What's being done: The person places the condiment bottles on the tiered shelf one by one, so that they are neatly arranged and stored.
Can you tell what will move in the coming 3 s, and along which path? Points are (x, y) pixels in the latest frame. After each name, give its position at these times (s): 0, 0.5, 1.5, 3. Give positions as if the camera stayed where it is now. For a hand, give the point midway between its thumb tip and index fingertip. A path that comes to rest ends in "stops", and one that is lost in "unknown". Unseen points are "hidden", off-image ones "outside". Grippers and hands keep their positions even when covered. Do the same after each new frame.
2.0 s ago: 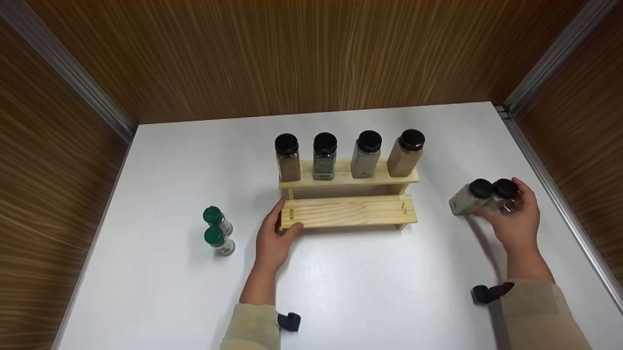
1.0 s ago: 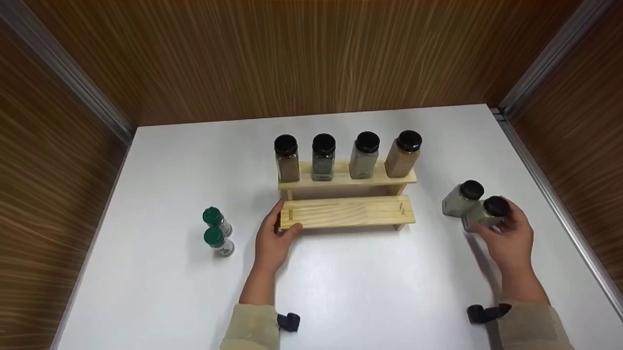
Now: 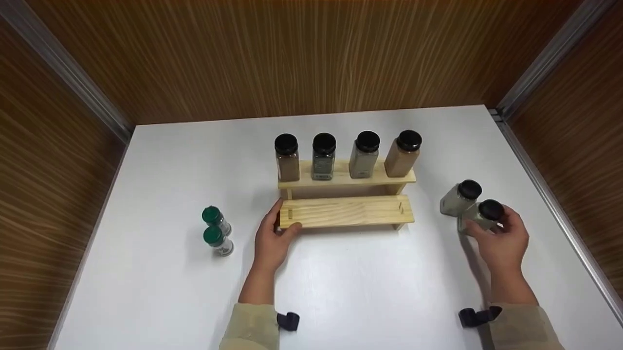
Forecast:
black-capped jar of pale greenish spice: (481, 217) (462, 221) (370, 202) (290, 206)
right hand: (482, 211) (466, 215) (371, 197) (291, 201)

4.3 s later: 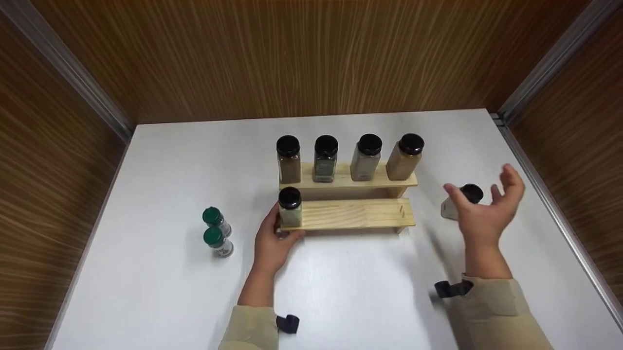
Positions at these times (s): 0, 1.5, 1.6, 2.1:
black-capped jar of off-white spice: (461, 201) (460, 206) (459, 208) (449, 210)
right hand: (477, 173) (459, 199) (458, 201) (453, 207)

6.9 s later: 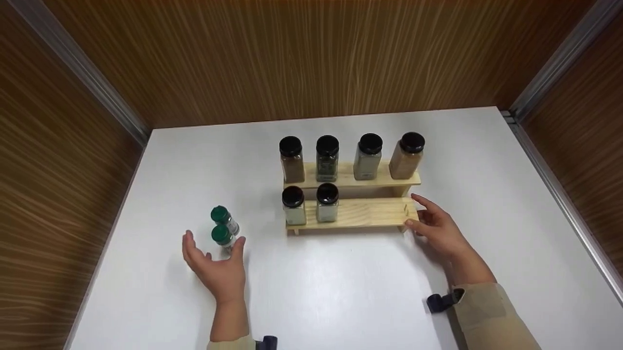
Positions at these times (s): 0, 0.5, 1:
left hand: (221, 231) (232, 232) (243, 233)

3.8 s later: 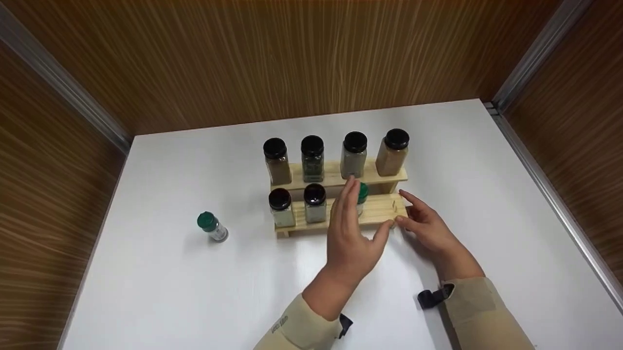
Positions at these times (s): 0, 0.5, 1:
left hand: (379, 197) (306, 194) (217, 191)

